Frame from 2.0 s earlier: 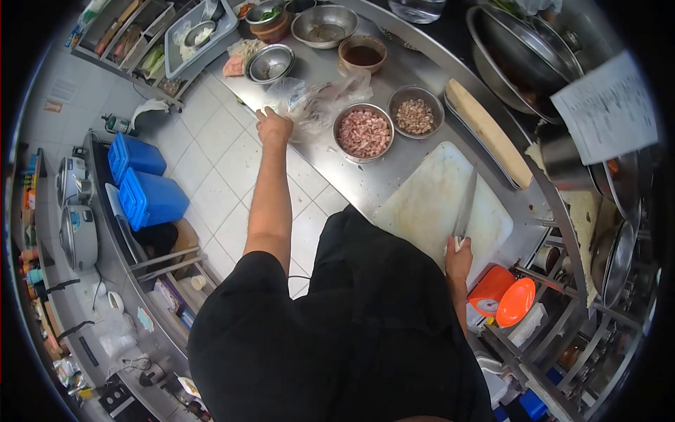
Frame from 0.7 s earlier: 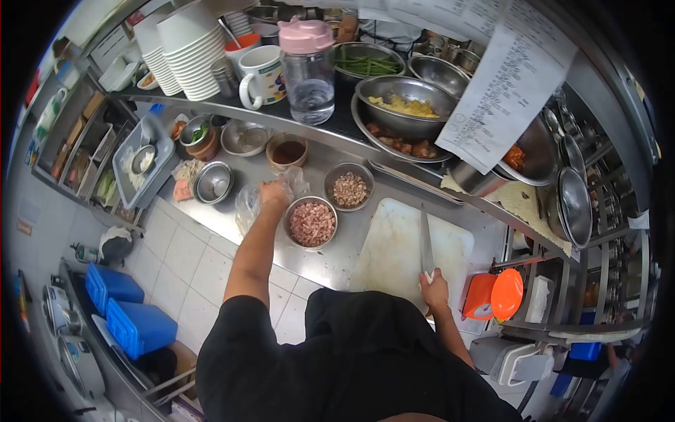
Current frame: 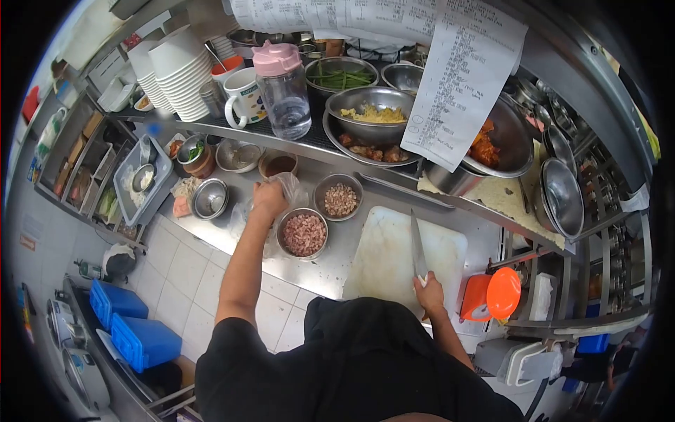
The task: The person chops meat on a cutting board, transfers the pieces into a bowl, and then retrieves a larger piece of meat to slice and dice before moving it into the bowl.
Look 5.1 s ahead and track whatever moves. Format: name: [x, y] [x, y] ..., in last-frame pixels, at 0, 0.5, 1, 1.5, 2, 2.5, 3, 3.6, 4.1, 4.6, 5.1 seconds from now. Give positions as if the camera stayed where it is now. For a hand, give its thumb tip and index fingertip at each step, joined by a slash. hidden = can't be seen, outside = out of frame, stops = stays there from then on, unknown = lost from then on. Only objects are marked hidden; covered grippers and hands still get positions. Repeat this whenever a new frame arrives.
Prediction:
kitchen knife with white handle: [418, 249] [419, 250] [419, 250] [450, 254] [453, 266] [428, 267] [412, 243] [452, 264] [448, 273] [438, 271] [444, 274]
strip of roasted meat: hidden [246, 202] [195, 224] [403, 256] [417, 258] [424, 256] [426, 254] [434, 257] [424, 269] stops
left hand: [282, 197]/[280, 190] [229, 185]/[230, 177] [157, 208]/[155, 200] [379, 258]/[376, 248] [388, 271]/[390, 253] [408, 262]/[412, 254] [407, 261]/[410, 252] [414, 265]/[426, 243] [422, 257]/[413, 269] [417, 272]/[420, 256] [428, 270]/[428, 260]
right hand: [415, 279]/[427, 277] [415, 279]/[427, 279] [415, 279]/[426, 277] [444, 282]/[455, 280] [442, 295]/[452, 296] [434, 301]/[443, 295] [416, 278]/[423, 274] [442, 297]/[452, 297] [442, 304]/[450, 304] [436, 304]/[444, 301] [446, 314]/[453, 311]

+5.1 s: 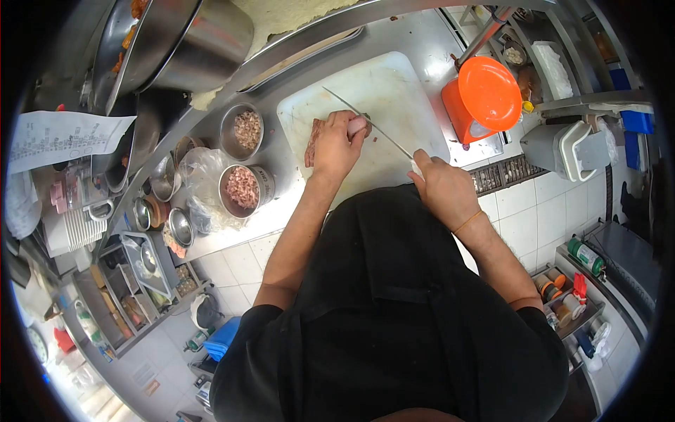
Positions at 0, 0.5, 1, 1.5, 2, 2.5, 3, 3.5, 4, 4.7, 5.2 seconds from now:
kitchen knife with white handle: [376, 128] [375, 128] [368, 137] [358, 122] [351, 116] [363, 122] [365, 118] [386, 119] [406, 109] [405, 150] [327, 178]
strip of roasted meat: [358, 127] [365, 131] [352, 135] [359, 134] [348, 137] [356, 145] [344, 152] [352, 153] [346, 155] [341, 157] hidden
dark meat trimming: hidden hidden [361, 116] [361, 116] [361, 116] [380, 124] [392, 118] [394, 120] [394, 120] [382, 123] [292, 146]
left hand: [363, 131]/[354, 120] [369, 139]/[365, 126] [352, 145]/[347, 129] [359, 143]/[356, 124] [351, 147]/[342, 131] [354, 160]/[344, 146] [335, 161]/[340, 158] [347, 172]/[346, 158] [342, 177]/[337, 160] [395, 131]/[368, 118] [294, 159]/[265, 155]
right hand: [415, 174]/[424, 165] [412, 173]/[420, 164] [418, 177]/[417, 173] [406, 157]/[406, 150] [389, 146]/[390, 140] [393, 154]/[397, 142] [395, 146]/[397, 132] [418, 150]/[423, 138] [437, 143]/[442, 130] [418, 180]/[426, 172] [346, 204]/[350, 194]

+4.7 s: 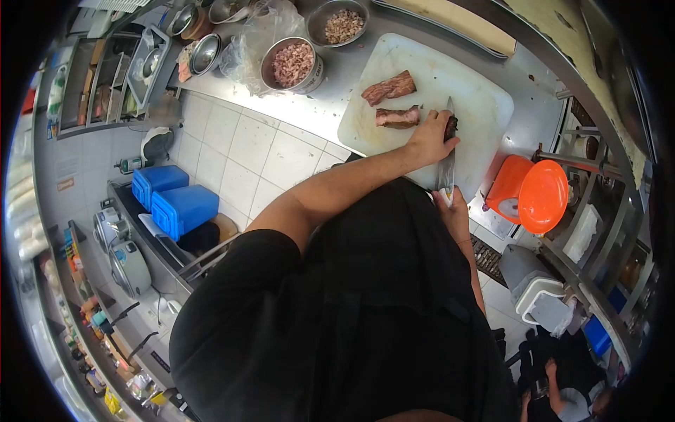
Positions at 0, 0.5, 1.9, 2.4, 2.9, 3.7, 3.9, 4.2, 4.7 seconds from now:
kitchen knife with white handle: [446, 164] [381, 121] [440, 167] [428, 161] [379, 100] [466, 125] [450, 130] [445, 135] [446, 158]
strip of roasted meat: [398, 117] hidden [398, 117] [368, 118] [368, 118] [383, 119] [399, 116] [413, 142] [436, 125]
dark meat trimming: [450, 128] [375, 71] hidden [265, 53] [265, 53] [265, 53] [265, 53] hidden hidden
left hand: [456, 143]/[447, 114] [372, 81]/[352, 55] [389, 133]/[394, 112] [422, 126]/[424, 121] [348, 72]/[348, 61] [386, 130]/[391, 113] [403, 126]/[411, 113] [411, 153]/[421, 138] [430, 127]/[433, 109]
right hand: [434, 193]/[443, 194] [375, 155]/[384, 151] [421, 208]/[432, 213] [419, 193]/[426, 189] [382, 151]/[397, 151] [453, 169]/[470, 166] [434, 168]/[454, 168] [427, 176]/[443, 173] [429, 198]/[441, 202]

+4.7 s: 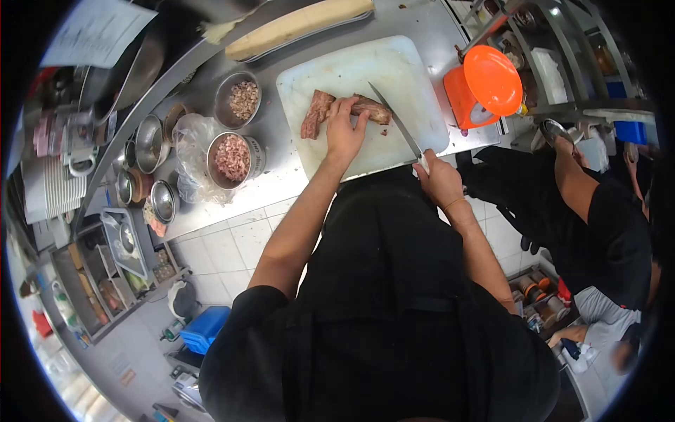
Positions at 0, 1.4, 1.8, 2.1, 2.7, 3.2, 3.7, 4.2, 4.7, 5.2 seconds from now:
kitchen knife with white handle: [400, 126] [384, 113] [398, 119] [376, 110] [386, 114] [385, 103] [386, 115] [364, 100] [370, 103] [382, 92]
right hand: [416, 166]/[428, 161] [414, 152]/[420, 148] [431, 157]/[430, 155] [408, 150]/[415, 146] [417, 149]/[417, 146] [422, 144]/[424, 139] [426, 154]/[424, 149] [399, 135]/[400, 130] [405, 138]/[408, 134] [410, 133]/[419, 120]

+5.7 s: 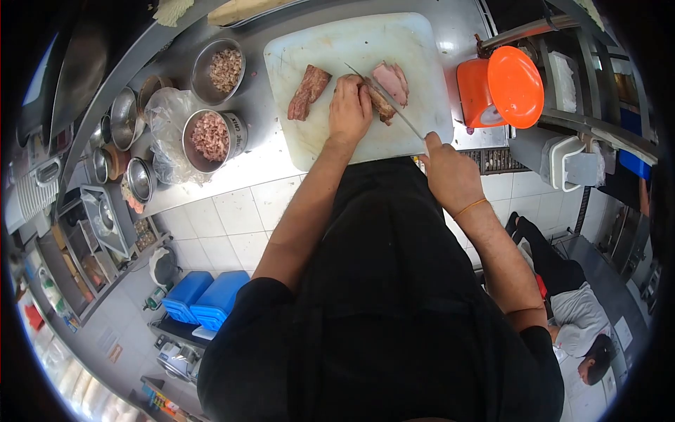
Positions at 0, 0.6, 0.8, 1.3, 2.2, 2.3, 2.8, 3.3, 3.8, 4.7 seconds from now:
kitchen knife with white handle: [390, 103] [402, 107] [396, 113] [380, 108] [391, 113] [380, 105] [381, 104] [374, 90] [388, 117] [390, 123]
left hand: [364, 88]/[361, 80] [361, 90]/[353, 83] [361, 96]/[355, 83] [360, 98]/[354, 85] [358, 100]/[353, 85] [358, 100]/[354, 85] [357, 100]/[352, 86] stops
right hand: [425, 157]/[435, 150] [425, 157]/[436, 150] [424, 161]/[435, 154] [409, 151]/[418, 146] [422, 156]/[430, 148] [413, 150]/[420, 142] [406, 150]/[413, 142] [403, 131]/[412, 122] [420, 170]/[431, 158] [412, 167]/[423, 155]

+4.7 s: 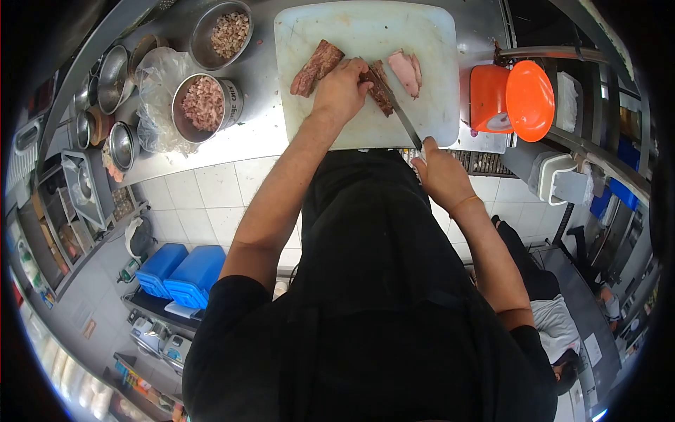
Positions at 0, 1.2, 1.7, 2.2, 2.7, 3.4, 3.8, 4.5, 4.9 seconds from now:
kitchen knife with white handle: [399, 113] [380, 90] [392, 109] [375, 78] [386, 100] [364, 70] [382, 99] [375, 90] [357, 63]
right hand: [416, 161]/[428, 150] [401, 142]/[415, 131] [409, 162]/[423, 152] [398, 125]/[412, 112] [410, 158]/[424, 147] [387, 118]/[400, 104] [408, 155]/[420, 140] [395, 144]/[409, 133] [378, 116]/[392, 101]

